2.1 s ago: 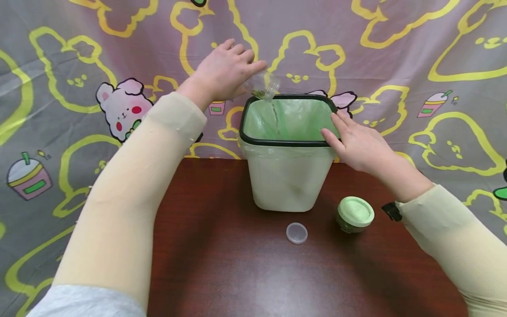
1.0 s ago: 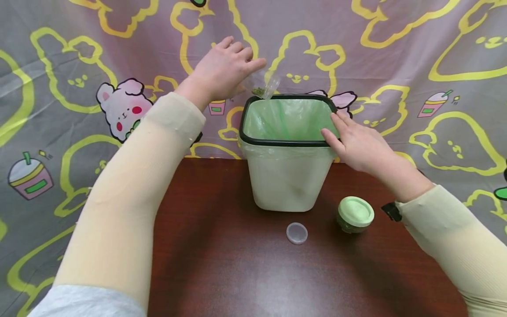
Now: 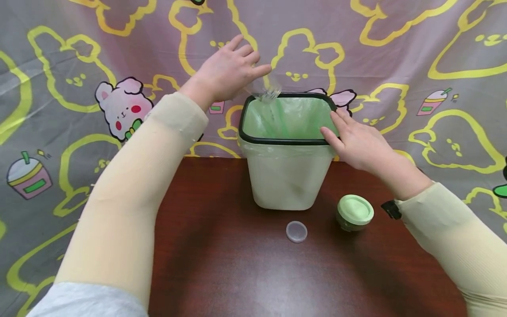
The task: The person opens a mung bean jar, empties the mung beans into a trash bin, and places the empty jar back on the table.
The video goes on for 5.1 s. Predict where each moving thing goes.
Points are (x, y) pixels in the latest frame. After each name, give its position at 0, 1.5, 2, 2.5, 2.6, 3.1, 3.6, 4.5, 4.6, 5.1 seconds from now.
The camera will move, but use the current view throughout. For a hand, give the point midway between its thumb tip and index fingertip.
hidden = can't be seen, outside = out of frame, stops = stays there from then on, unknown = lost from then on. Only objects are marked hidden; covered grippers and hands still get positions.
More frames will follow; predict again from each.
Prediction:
clear plastic jar: (254, 81) (256, 81) (256, 74) (258, 74) (253, 85) (257, 80) (252, 82) (250, 79) (249, 81) (225, 87)
left hand: (257, 76) (256, 69) (256, 63) (257, 66) (259, 71) (257, 70) (254, 72) (251, 71) (249, 72) (227, 87)

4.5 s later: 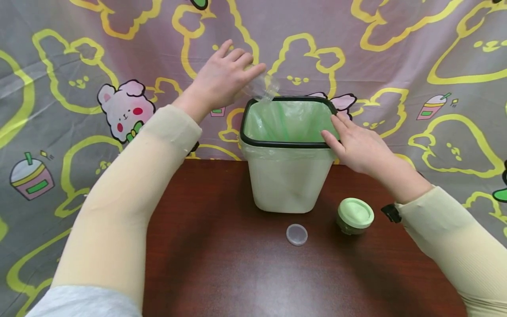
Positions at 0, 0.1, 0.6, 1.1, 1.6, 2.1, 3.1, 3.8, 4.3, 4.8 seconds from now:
clear plastic jar: (252, 83) (251, 84) (226, 90) (206, 120) (198, 152) (202, 179) (203, 204) stops
left hand: (253, 74) (251, 75) (229, 90) (213, 121) (205, 151) (206, 176) (206, 204) (202, 204) (196, 195) (197, 188)

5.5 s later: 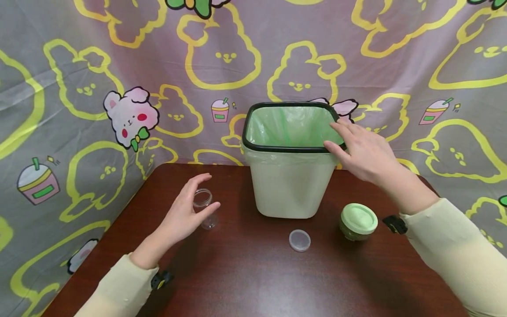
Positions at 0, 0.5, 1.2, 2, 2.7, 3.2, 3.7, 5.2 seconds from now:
mung bean jar with green lid: (357, 223) (357, 223) (357, 223) (357, 223) (357, 223) (358, 223) (358, 223) (370, 210)
left hand: (214, 192) (231, 199) (251, 207) (279, 212) (297, 210) (303, 210) (307, 212) (325, 204)
right hand: (329, 133) (344, 140) (368, 170) (367, 197) (367, 207) (362, 220) (358, 224) (369, 212)

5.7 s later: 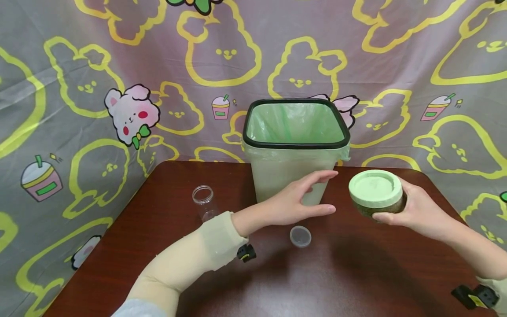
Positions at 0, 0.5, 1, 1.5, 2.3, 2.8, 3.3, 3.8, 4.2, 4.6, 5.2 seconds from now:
mung bean jar with green lid: (376, 194) (380, 184) (376, 182) (371, 183) (364, 184) (362, 185) (358, 186) (357, 185) (360, 186) (355, 188) (356, 191)
left hand: (336, 190) (344, 176) (345, 173) (353, 183) (354, 180) (353, 182) (350, 183) (349, 183) (350, 184) (348, 186) (355, 190)
right hand: (374, 198) (379, 189) (374, 187) (369, 190) (362, 192) (359, 192) (356, 192) (354, 193) (357, 194) stops

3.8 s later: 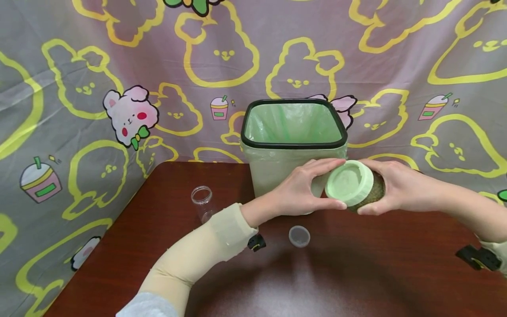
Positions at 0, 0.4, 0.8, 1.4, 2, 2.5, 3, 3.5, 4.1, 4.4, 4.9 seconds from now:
mung bean jar with green lid: (354, 185) (357, 186) (353, 188) (353, 190) (345, 192) (349, 189) stops

